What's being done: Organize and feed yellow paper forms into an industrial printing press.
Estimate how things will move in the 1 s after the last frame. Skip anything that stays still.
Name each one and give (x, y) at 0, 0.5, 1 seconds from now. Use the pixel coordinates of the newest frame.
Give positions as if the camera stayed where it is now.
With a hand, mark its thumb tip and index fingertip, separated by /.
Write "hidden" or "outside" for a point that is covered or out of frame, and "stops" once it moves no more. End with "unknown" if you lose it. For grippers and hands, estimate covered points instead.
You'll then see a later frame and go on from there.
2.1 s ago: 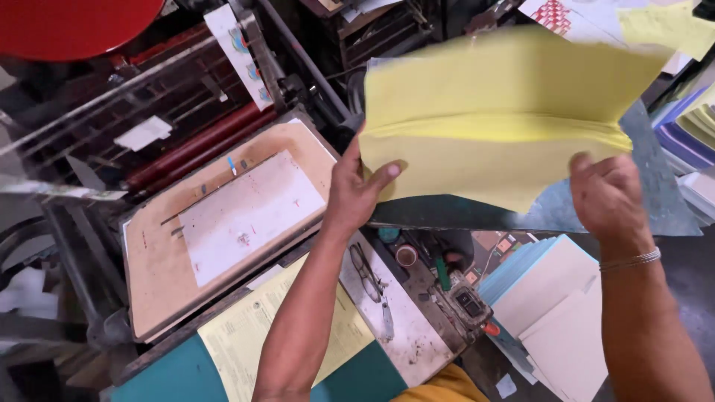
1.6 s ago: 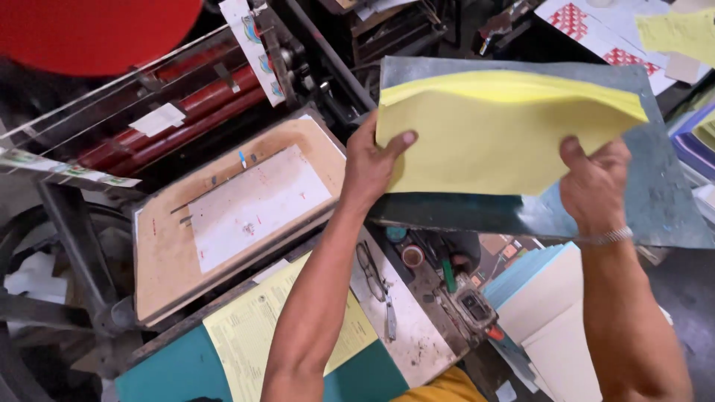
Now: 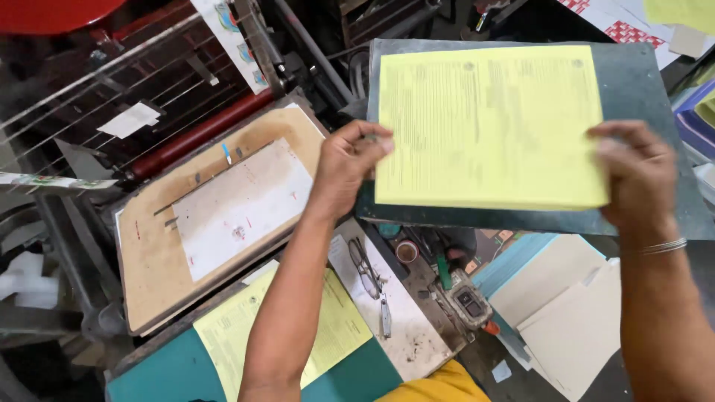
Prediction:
stack of yellow forms: (489, 126) (464, 175) (452, 199)
left hand: (385, 150)/(387, 136) (395, 162)/(394, 159) (395, 164)/(399, 158)
right hand: (618, 147)/(598, 132) (531, 182)/(532, 164) (522, 186)/(510, 156)

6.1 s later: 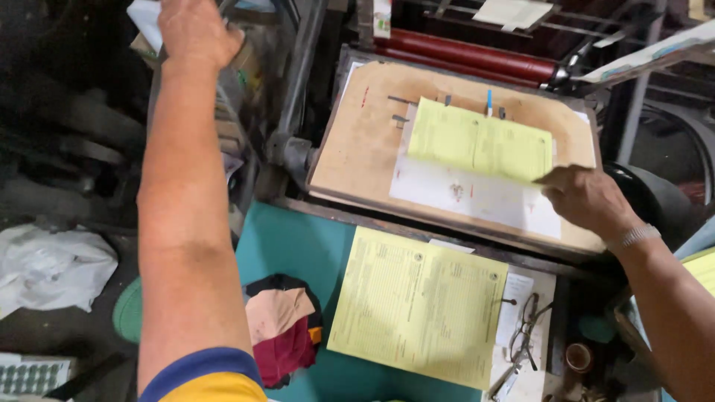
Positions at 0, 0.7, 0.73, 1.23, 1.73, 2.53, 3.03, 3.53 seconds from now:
press lever with orange handle: hidden (128, 234) (136, 220) (116, 225) (116, 225) (116, 225) (173, 66) (167, 344)
yellow paper form: (480, 143) hidden hidden hidden (475, 172) (506, 168) stops
yellow paper form: hidden hidden hidden hidden (568, 215) (560, 167) (596, 217) (638, 273)
right hand: (547, 189)/(541, 187) outside outside outside (619, 276)/(605, 269) (629, 231)/(628, 220) unknown

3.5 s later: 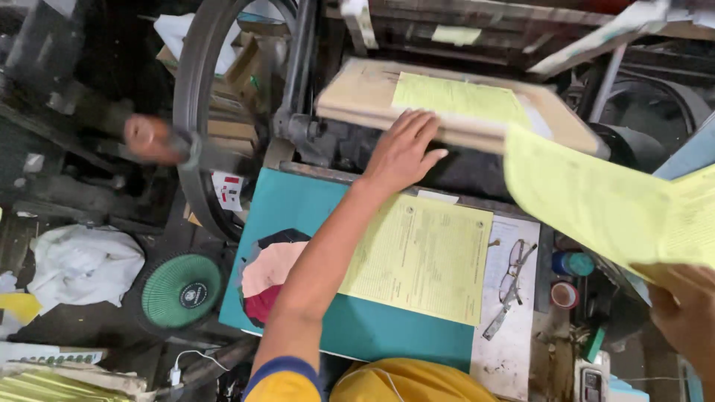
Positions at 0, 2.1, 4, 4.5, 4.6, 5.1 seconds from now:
yellow paper form: (592, 201) (399, 282) (399, 282) (399, 282) (399, 282) hidden
yellow paper form: hidden (599, 197) (468, 96) (383, 168) (405, 215) (416, 256)
yellow paper form: hidden hidden (589, 205) (458, 127) (450, 107) hidden
left hand: (443, 154)/(432, 118) (432, 173)/(422, 137) (433, 176)/(430, 145) (380, 204)/(388, 185) (356, 247)/(367, 223) (367, 315)/(350, 250)
right hand: (639, 271)/(630, 255) (636, 283)/(626, 274) (660, 308)/(649, 299) (523, 144)/(511, 142) (512, 138)/(499, 132) (583, 268)/(615, 238)

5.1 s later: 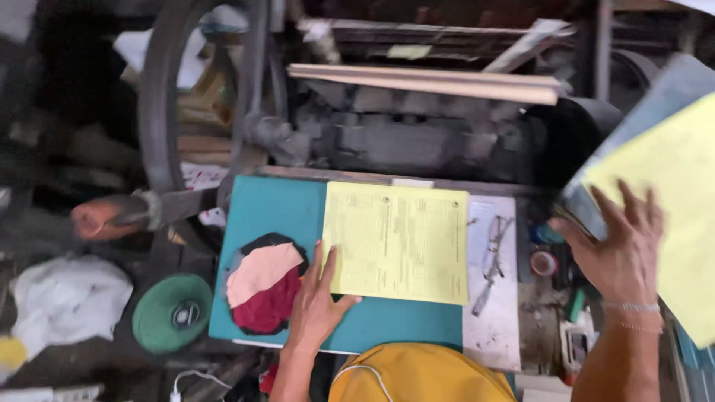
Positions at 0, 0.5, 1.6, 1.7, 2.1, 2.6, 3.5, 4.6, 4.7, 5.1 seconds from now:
yellow paper form: hidden hidden (368, 219) (369, 226) (393, 239) (393, 239) (393, 239) hidden hidden hidden
yellow paper form: hidden (671, 193) (393, 90) (392, 92) hidden hidden (382, 187) (395, 228) stops
yellow paper form: hidden hidden hidden hidden hidden (665, 180) (413, 90) hidden hidden (404, 92)
yellow paper form: hidden hidden hidden hidden hidden hidden hidden (664, 169) (619, 161) (489, 139)
left hand: (360, 305)/(332, 245) (362, 300)/(331, 236) (331, 266)/(332, 243) (323, 277)/(328, 248) (361, 294)/(339, 235) (366, 290)/(335, 225) (338, 223)/(346, 204) (359, 288)/(337, 246) (358, 284)/(336, 235) (408, 144)/(387, 100)
right hand: (550, 220)/(573, 186) (669, 299)/(679, 299) (440, 118)/(429, 106) (425, 131)/(422, 110) (596, 249)/(662, 217) (659, 286)/(668, 283) (463, 112)/(453, 108) (676, 282)/(678, 272) unknown

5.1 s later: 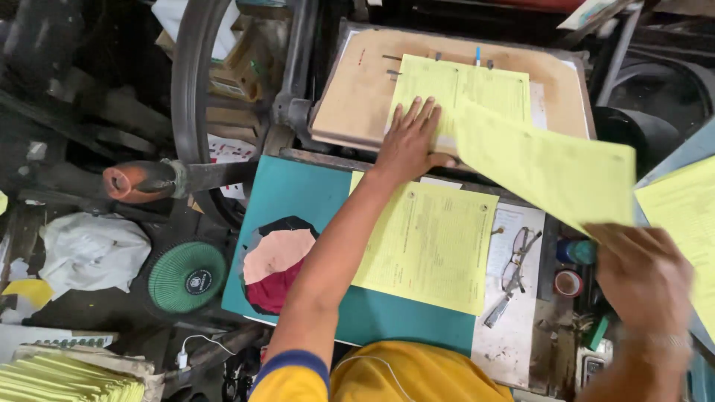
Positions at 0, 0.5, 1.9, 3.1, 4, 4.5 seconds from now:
yellow paper form: (458, 98) (412, 224) (421, 241) hidden hidden hidden
yellow paper form: (547, 168) (456, 90) (418, 240) stops
yellow paper form: hidden hidden (597, 191) hidden (457, 93) (408, 207)
yellow paper form: hidden hidden hidden hidden (550, 178) (458, 92)
left hand: (452, 155)/(439, 104) (345, 261)/(363, 240) (447, 170)/(444, 137) (379, 295)/(353, 242) (449, 153)/(437, 107) (352, 236)/(359, 216)
right hand: (606, 233)/(588, 227) (513, 126)/(502, 119) (622, 277)/(621, 270) (633, 306)/outside (601, 242)/(587, 241) (509, 127)/(497, 122)

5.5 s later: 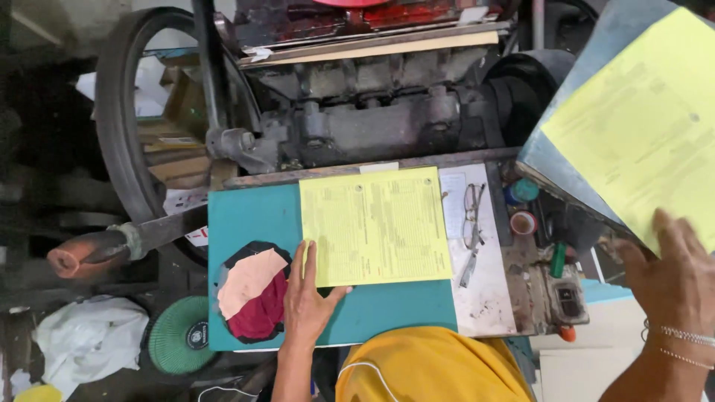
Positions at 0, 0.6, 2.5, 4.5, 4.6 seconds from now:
yellow paper form: hidden (357, 87) (369, 223) hidden hidden
yellow paper form: hidden (503, 129) (377, 206) stops
left hand: (347, 289)/(306, 240) (374, 146)/(346, 100) (361, 173)/(343, 141) (370, 132)/(352, 96) (384, 128)/(357, 85)
right hand: (631, 237)/(660, 216) (562, 178)/(550, 174) unknown

